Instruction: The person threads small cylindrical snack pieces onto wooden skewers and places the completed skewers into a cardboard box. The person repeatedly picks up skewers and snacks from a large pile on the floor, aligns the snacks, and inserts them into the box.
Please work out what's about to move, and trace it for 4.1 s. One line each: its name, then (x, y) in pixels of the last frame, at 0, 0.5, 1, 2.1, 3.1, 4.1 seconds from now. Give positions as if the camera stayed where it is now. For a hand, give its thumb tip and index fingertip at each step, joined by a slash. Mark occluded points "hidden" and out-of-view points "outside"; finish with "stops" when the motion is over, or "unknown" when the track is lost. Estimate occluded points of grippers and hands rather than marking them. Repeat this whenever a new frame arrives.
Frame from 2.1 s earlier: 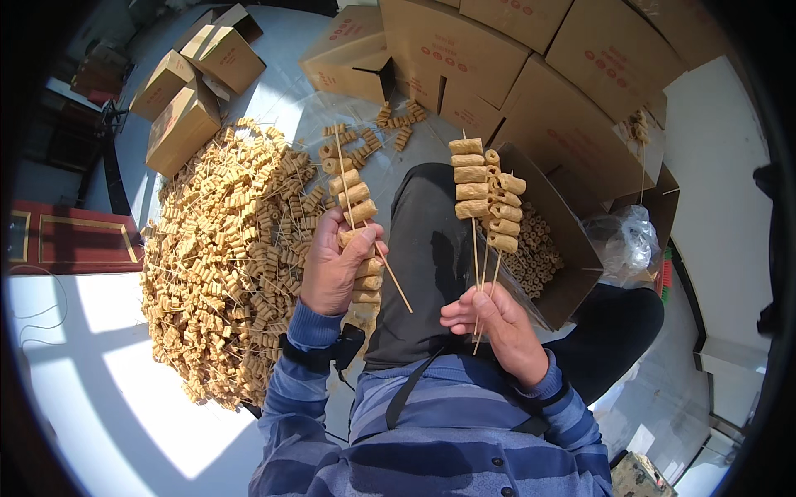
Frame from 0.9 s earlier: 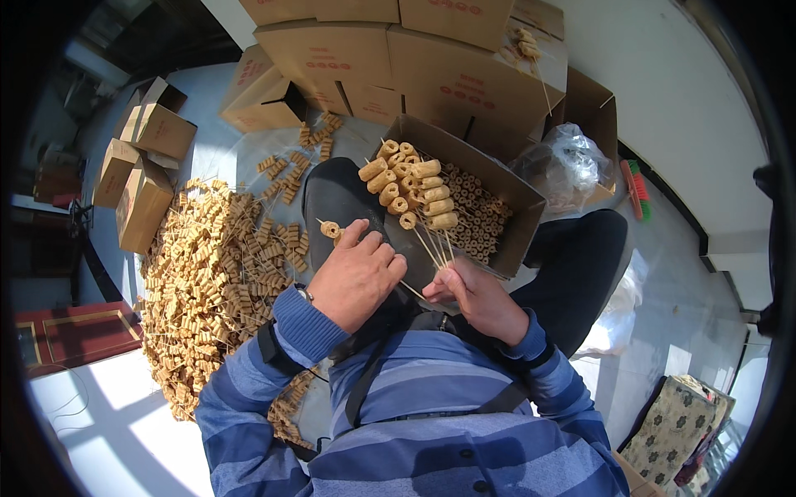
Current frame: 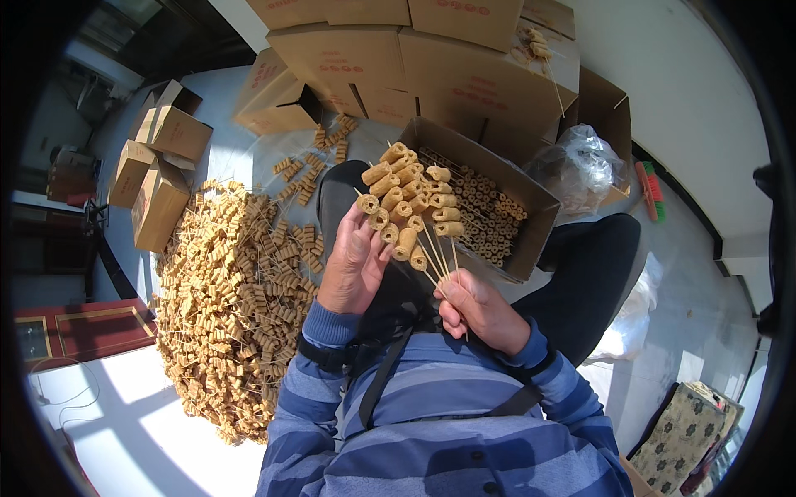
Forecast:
bunch of snack skewers: (408, 209) (401, 211) (405, 219) (467, 160) (395, 215) (366, 239)
left hand: (356, 227)/(372, 196) (352, 222)/(381, 199) (354, 208)/(380, 213) (404, 238)/(399, 222) (328, 228)/(379, 216) (299, 218)/(356, 192)
right hand: (446, 283)/(439, 299) (439, 293)/(433, 303) (445, 294)/(437, 301) (454, 260)/(436, 268) (462, 266)/(452, 289) (442, 304)/(427, 315)

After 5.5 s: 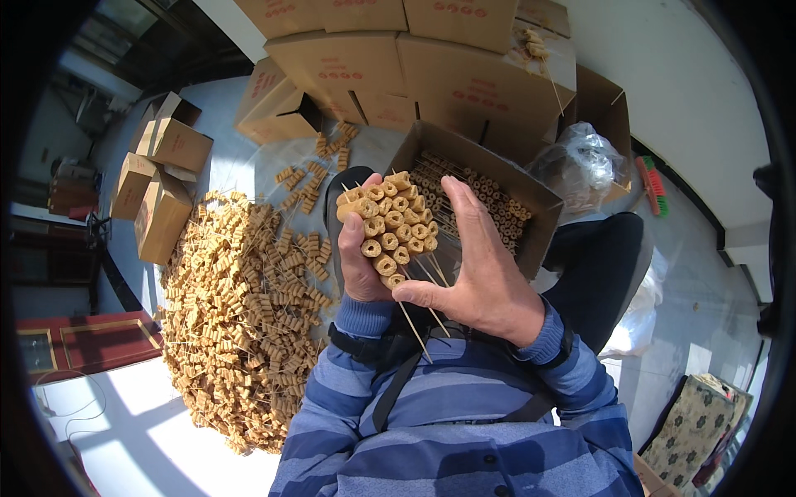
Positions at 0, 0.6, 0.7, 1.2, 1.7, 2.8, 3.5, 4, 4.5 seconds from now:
bunch of snack skewers: (391, 227) (396, 215) (396, 214) (421, 183) (433, 143) (429, 160) (430, 169) (443, 170) (436, 169)
left hand: (345, 212)/(379, 178) (355, 216)/(383, 179) (355, 218)/(386, 181) (398, 185)/(415, 160) (350, 158)/(377, 146) (429, 243)/(425, 224) (428, 240)/(427, 220) stops
right hand: (402, 295)/(454, 183) (376, 256)/(427, 185) (382, 257)/(424, 189) (412, 223)/(441, 176) (432, 186)/(473, 134) (442, 196)/(450, 152) (433, 203)/(453, 161) (456, 202)/(480, 174) (446, 199)/(466, 178)

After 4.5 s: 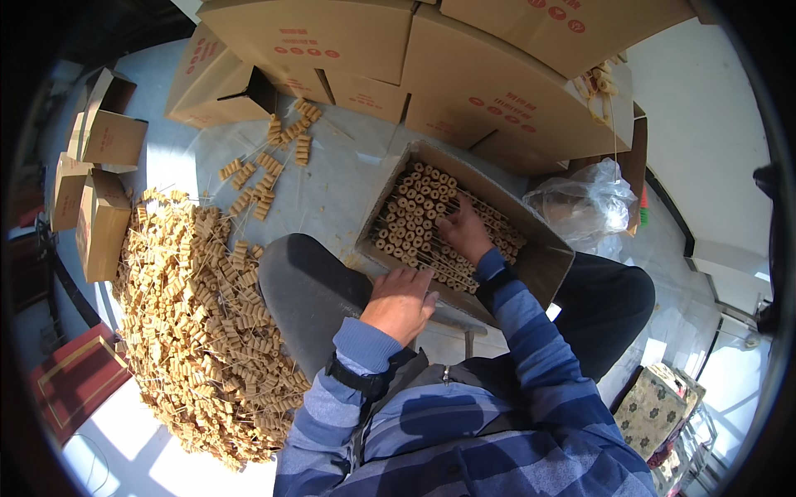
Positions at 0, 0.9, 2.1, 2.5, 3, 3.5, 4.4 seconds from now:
left hand: (433, 298)/(429, 271) (434, 301)/(429, 269) (309, 144)/(273, 121) (314, 193)/(297, 160) (345, 133)/(351, 116) (318, 210)/(311, 199) (299, 214)/(293, 213)
right hand: (436, 220)/(459, 192) (441, 217)/(448, 210) (488, 350)/(481, 346) (484, 347)/(477, 350) stops

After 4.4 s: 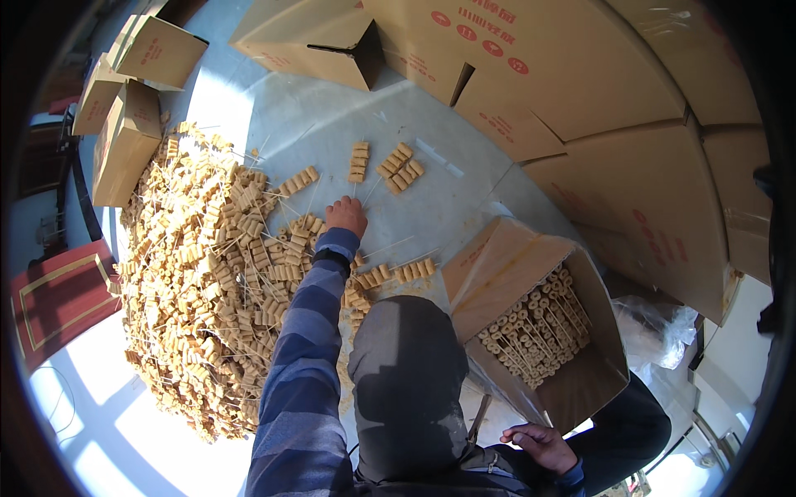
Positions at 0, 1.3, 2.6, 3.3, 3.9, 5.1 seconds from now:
bunch of snack skewers: hidden (381, 340) (542, 388) (527, 457) (553, 454) (595, 452)
left hand: (360, 213)/(353, 209) (380, 446)/(403, 433) (313, 297)/(320, 309) (442, 489)/(433, 491) (492, 488)/(511, 478) (512, 496)/(539, 487)
right hand: (516, 439)/(506, 435) (401, 473)/(406, 419) (503, 445)/(474, 453) outside (527, 478)/(504, 479) (558, 472)/(538, 476)

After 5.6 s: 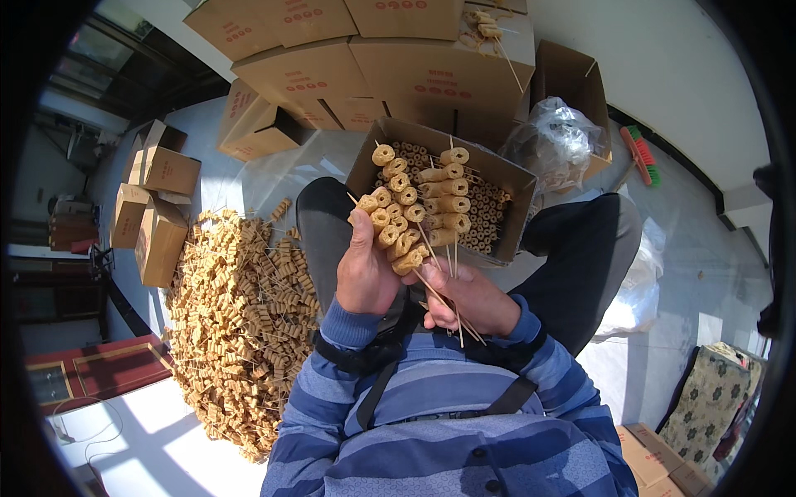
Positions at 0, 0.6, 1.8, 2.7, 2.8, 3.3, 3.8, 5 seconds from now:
bunch of snack skewers: (410, 209) (385, 222) (378, 232) (386, 228) (388, 229) (377, 236) (393, 232) (394, 207)
left hand: (350, 210)/(398, 194) (320, 207)/(354, 189) (332, 218)/(367, 188) (334, 224)/(371, 187) (336, 224)/(378, 190) (331, 232)/(380, 193) (338, 228)/(386, 193) (385, 216)/(396, 178)
right hand: (428, 262)/(409, 284) (433, 273)/(415, 280) (450, 251)/(446, 262) (437, 271)/(424, 268) (436, 273)/(422, 273) (450, 253)/(452, 269) (433, 263)/(430, 284) (393, 276)/(426, 203)

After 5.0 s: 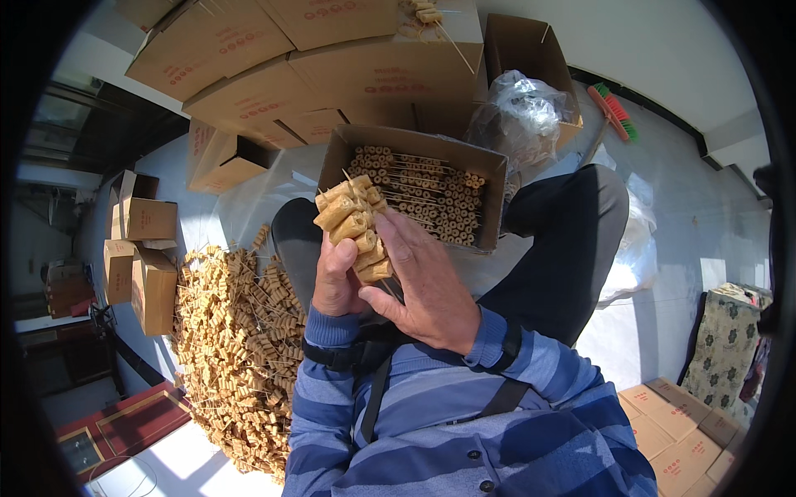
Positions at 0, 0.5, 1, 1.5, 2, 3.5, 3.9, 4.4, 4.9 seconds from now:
bunch of snack skewers: (354, 226) (429, 191) (449, 215) (450, 224) (457, 215) hidden hidden hidden hidden
pair of snack skewers: hidden hidden hidden hidden hidden (329, 259) (316, 262) (256, 291) (290, 283)
left hand: (344, 240)/(354, 194) (423, 219)/(458, 166) (449, 247)/(476, 203) (444, 233)/(459, 204) (450, 206)/(459, 186) (333, 292)/(334, 289) (319, 307)/(318, 303) (267, 329)/(260, 324) (319, 348)/(311, 334)
right hand: (368, 296)/(384, 218) (430, 312)/(429, 281) (457, 284)/(451, 263) (445, 282)/(442, 267) (445, 283)/(440, 271) (421, 286)/(425, 283) (418, 288)/(418, 285) (326, 303)/(328, 303) (291, 289)/(297, 300)

